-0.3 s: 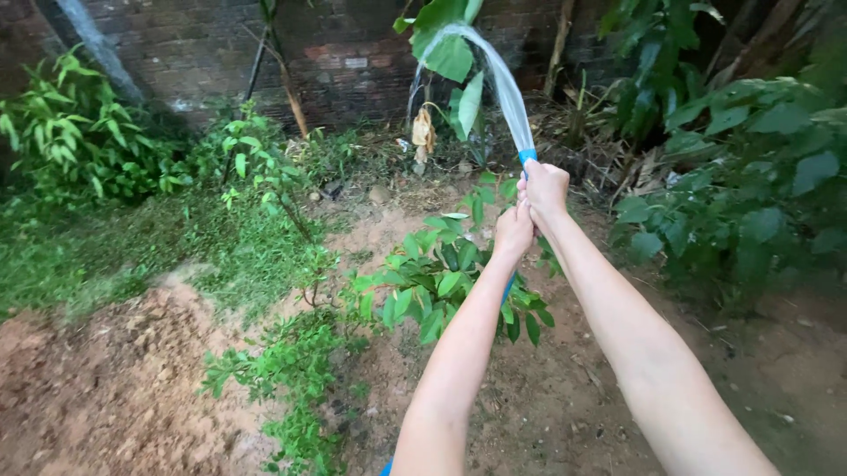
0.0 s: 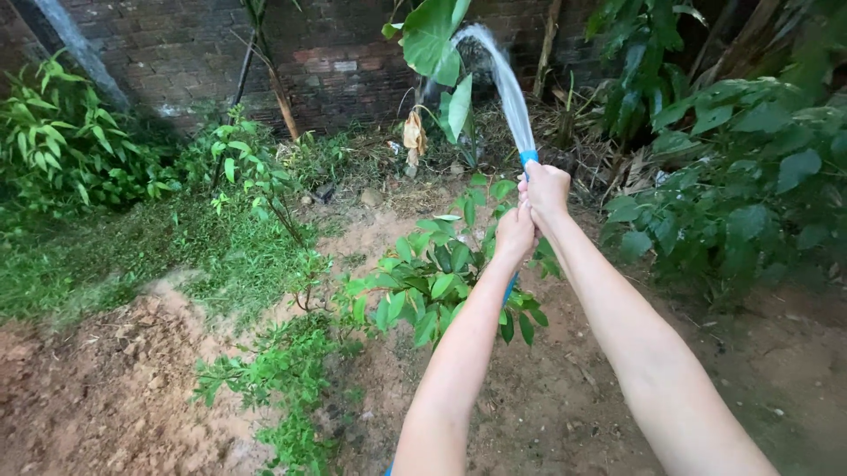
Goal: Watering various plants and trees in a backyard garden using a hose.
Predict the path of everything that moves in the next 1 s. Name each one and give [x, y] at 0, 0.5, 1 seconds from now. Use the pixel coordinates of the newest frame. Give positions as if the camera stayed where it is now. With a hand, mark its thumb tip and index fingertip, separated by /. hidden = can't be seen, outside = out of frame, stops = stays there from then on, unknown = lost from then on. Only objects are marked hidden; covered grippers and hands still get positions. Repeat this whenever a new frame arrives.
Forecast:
blue garden hose: [529, 157] [474, 156] [402, 164]
left hand: [526, 200]/[535, 224] [479, 196]/[491, 218] [416, 201]/[432, 221]
right hand: [530, 165]/[525, 178] [477, 161]/[476, 175] [407, 168]/[408, 182]

